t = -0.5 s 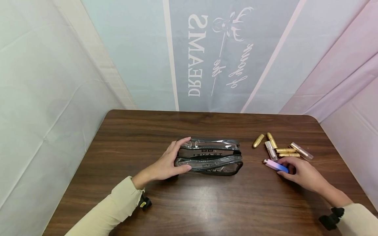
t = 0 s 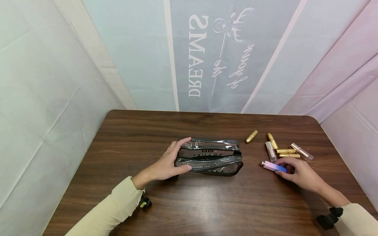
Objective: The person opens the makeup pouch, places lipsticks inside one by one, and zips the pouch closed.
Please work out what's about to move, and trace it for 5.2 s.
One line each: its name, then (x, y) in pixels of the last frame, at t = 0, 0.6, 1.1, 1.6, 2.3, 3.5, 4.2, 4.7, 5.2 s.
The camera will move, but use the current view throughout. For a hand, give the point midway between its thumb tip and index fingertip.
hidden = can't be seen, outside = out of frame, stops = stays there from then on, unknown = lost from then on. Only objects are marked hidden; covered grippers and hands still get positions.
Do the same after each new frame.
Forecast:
pink and blue gradient lipstick: (274, 167) (272, 164) (270, 159) (269, 155) (265, 154) (243, 148) (224, 152) (214, 153) (212, 152)
right hand: (281, 171) (279, 169) (277, 164) (276, 159) (272, 158) (250, 152) (230, 155) (220, 156) (218, 156)

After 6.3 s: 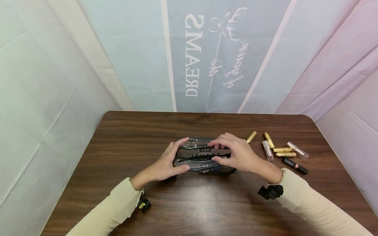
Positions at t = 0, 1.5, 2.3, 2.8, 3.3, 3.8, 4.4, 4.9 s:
right hand: (214, 153) (231, 154) (257, 162) (277, 166) (296, 165) (312, 158) (313, 153) (310, 154)

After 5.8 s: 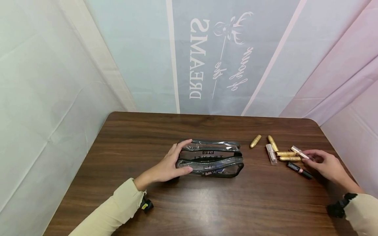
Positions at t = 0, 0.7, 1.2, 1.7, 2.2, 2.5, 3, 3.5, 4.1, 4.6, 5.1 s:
silver lipstick with clear cap: (302, 154) (301, 154) (302, 151) (307, 147) (304, 145) (303, 144) (299, 143) (292, 144) (276, 145) (252, 148) (229, 151)
right hand: (311, 158) (309, 156) (311, 154) (317, 151) (314, 149) (315, 149) (311, 147) (303, 148) (286, 149) (260, 151) (235, 153)

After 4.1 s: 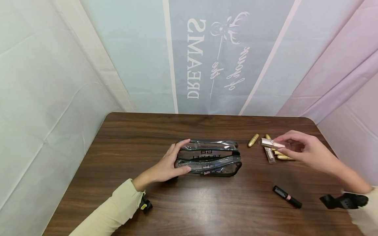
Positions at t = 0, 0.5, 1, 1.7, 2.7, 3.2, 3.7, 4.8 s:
silver lipstick with clear cap: (272, 144) (249, 146) (226, 149) hidden hidden hidden hidden hidden
black lipstick with pink band: (287, 197) (287, 197) (287, 197) (287, 197) hidden hidden outside (242, 216)
right hand: (283, 148) (257, 150) (233, 152) (222, 153) (239, 230) outside outside (241, 223)

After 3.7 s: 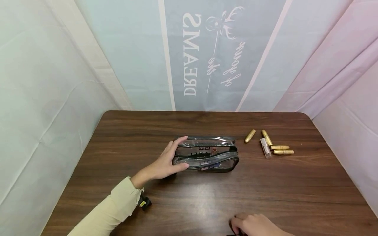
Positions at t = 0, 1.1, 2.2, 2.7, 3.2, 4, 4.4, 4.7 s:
black lipstick with pink band: (239, 235) (239, 208) (244, 187) (249, 179) (251, 175) (255, 167) (258, 157) (260, 150)
right hand: outside (238, 218) (243, 194) (251, 185) (255, 181) (259, 172) (263, 163) (265, 156)

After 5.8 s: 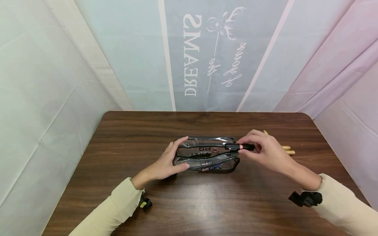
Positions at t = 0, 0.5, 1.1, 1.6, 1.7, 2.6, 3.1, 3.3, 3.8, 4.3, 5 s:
black lipstick with pink band: (240, 147) (225, 148) (214, 148) (212, 149) (212, 149) hidden hidden hidden hidden hidden hidden
right hand: (242, 149) (228, 151) (216, 151) (214, 151) (214, 151) (213, 152) (213, 152) (214, 153) (217, 152) (229, 152) (260, 152)

